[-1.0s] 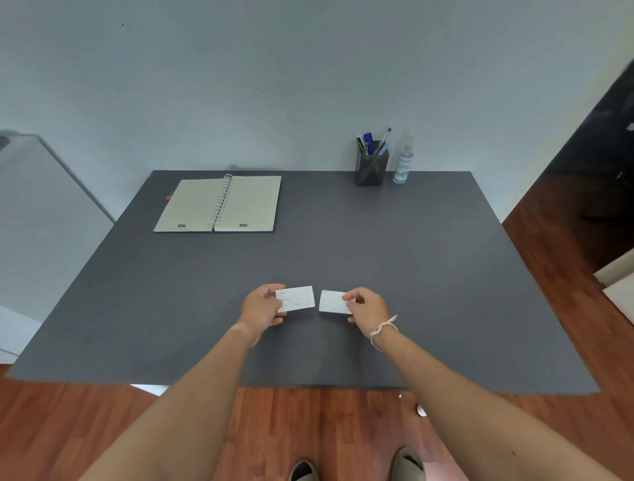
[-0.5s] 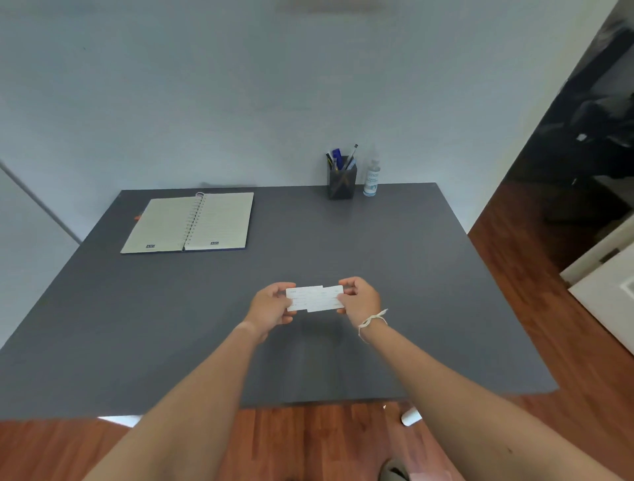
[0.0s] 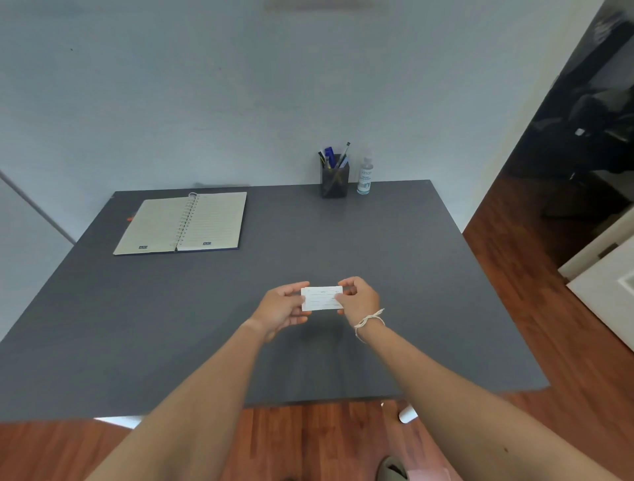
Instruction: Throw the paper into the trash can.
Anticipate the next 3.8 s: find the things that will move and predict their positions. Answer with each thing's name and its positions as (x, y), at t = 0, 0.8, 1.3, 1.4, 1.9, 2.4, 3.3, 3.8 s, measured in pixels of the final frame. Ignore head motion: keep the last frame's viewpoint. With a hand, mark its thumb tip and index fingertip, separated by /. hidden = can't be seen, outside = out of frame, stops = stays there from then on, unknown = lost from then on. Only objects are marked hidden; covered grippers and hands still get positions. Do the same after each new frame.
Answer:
white paper piece: (321, 298) (324, 298) (348, 290) (356, 286) (407, 270) (440, 252) (464, 241) (447, 260)
left hand: (304, 299)/(310, 285) (308, 301)/(317, 288) (330, 291)/(338, 278) (339, 287)/(346, 275) (391, 269)/(394, 259) (424, 248)/(430, 241) (458, 239)/(448, 228) (457, 241)/(447, 227)
right hand: (342, 296)/(338, 287) (338, 296)/(336, 282) (359, 288)/(358, 279) (368, 284)/(366, 276) (418, 267)/(418, 260) (451, 253)/(451, 246) (476, 244)/(474, 239) (455, 262)/(453, 261)

